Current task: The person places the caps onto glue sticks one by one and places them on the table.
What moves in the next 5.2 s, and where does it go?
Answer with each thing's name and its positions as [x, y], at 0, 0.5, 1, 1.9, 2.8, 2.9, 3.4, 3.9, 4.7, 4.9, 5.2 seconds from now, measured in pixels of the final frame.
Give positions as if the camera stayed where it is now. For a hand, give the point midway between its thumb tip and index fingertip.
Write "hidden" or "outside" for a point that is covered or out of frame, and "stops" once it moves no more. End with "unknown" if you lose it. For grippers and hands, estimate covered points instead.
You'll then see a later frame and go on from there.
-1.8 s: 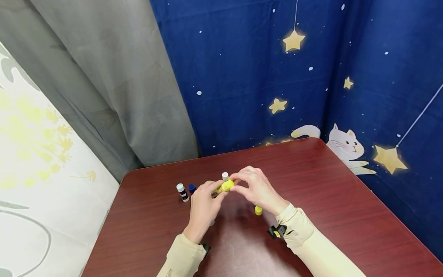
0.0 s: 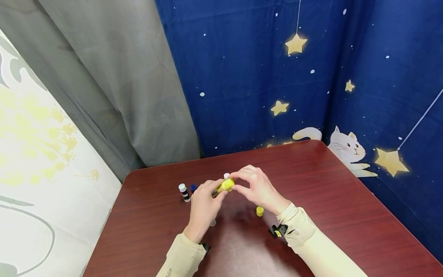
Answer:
large yellow glue stick: [220, 189] [220, 190] [220, 190] [220, 190] [220, 187] [220, 187] [220, 187] [223, 187] [218, 184] [216, 183] [212, 182]
yellow glue stick cap: [228, 184] [228, 184] [228, 185] [228, 185] [228, 181] [228, 182] [227, 182] [228, 182] [224, 177] [222, 176] [217, 175]
left hand: [223, 186] [222, 186] [222, 187] [222, 187] [223, 184] [223, 184] [222, 185] [222, 184] [219, 180] [217, 180] [214, 179]
right hand: [225, 184] [226, 184] [226, 185] [225, 178] [223, 182] [223, 182] [222, 182] [223, 182] [220, 177] [219, 176] [222, 173]

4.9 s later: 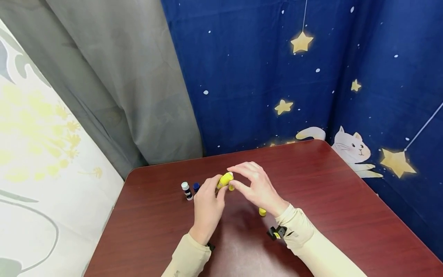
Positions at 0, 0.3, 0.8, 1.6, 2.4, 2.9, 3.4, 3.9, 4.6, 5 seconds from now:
large yellow glue stick: [221, 185] [217, 184] [206, 187] [203, 199] [208, 199] stops
yellow glue stick cap: [227, 178] [222, 177] [207, 179] [201, 192] [207, 192] stops
left hand: [222, 182] [219, 181] [205, 183] [201, 194] [206, 194] [207, 197] [207, 195] [208, 191] [192, 178] [183, 178]

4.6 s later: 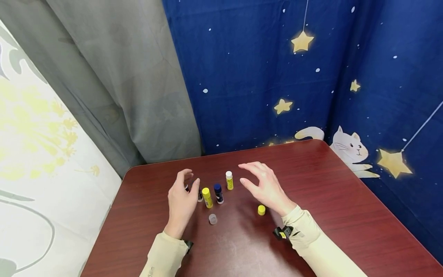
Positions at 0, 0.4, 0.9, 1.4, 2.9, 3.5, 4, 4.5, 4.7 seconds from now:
black glue stick: [187, 189] [187, 189] [187, 189] [184, 190] [179, 173] [186, 170] stops
left hand: [191, 176] [182, 175] [176, 179] [181, 183] [180, 171] [188, 169] stops
right hand: [235, 174] [235, 175] [235, 176] [235, 177] [235, 175] [228, 181] [213, 199] [205, 214] [204, 218]

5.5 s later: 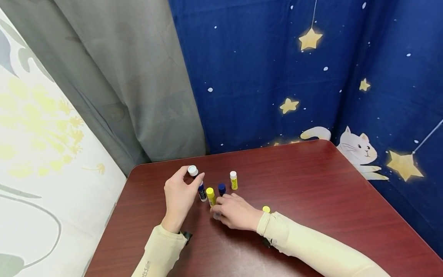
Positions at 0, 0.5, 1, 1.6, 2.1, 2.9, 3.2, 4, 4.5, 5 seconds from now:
black glue stick: [194, 175] [199, 175] [203, 177] [209, 175] [216, 179] [219, 182] [219, 183] stops
clear plastic cap: [217, 215] [225, 193] [246, 170] [244, 164] [231, 170] [229, 178] [228, 178] [229, 177] [231, 180] [232, 180]
left hand: [196, 173] [202, 173] [206, 174] [213, 173] [221, 179] [222, 182] stops
right hand: [211, 217] [218, 193] [238, 171] [237, 165] [225, 170] [222, 179] [222, 179] [228, 173] [224, 181] [224, 183]

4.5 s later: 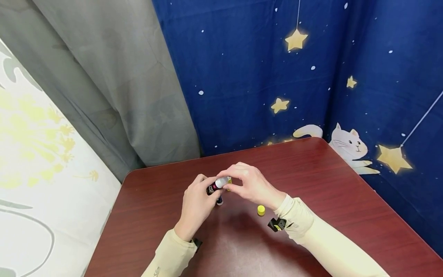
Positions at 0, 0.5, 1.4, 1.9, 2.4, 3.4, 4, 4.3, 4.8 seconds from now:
clear plastic cap: [223, 182] [223, 182] [224, 184] [225, 185] [225, 186] [225, 188] [225, 186] [223, 185] [213, 175]
right hand: [216, 184] [216, 185] [217, 187] [218, 188] [218, 190] [219, 191] [216, 187] [217, 182] [224, 170]

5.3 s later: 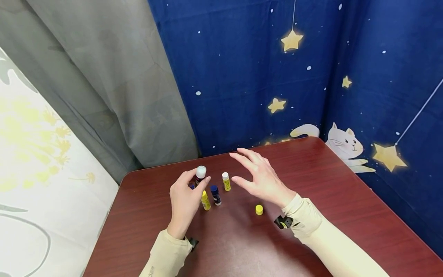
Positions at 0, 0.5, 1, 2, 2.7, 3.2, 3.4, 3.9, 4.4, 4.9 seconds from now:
black glue stick: [199, 178] [192, 175] [187, 174] [186, 182] stops
clear plastic cap: [201, 172] [192, 169] [185, 168] [184, 176] stops
left hand: [202, 175] [195, 172] [188, 171] [185, 178] [186, 178] [179, 167] [178, 163] [185, 161] [196, 162] [215, 167]

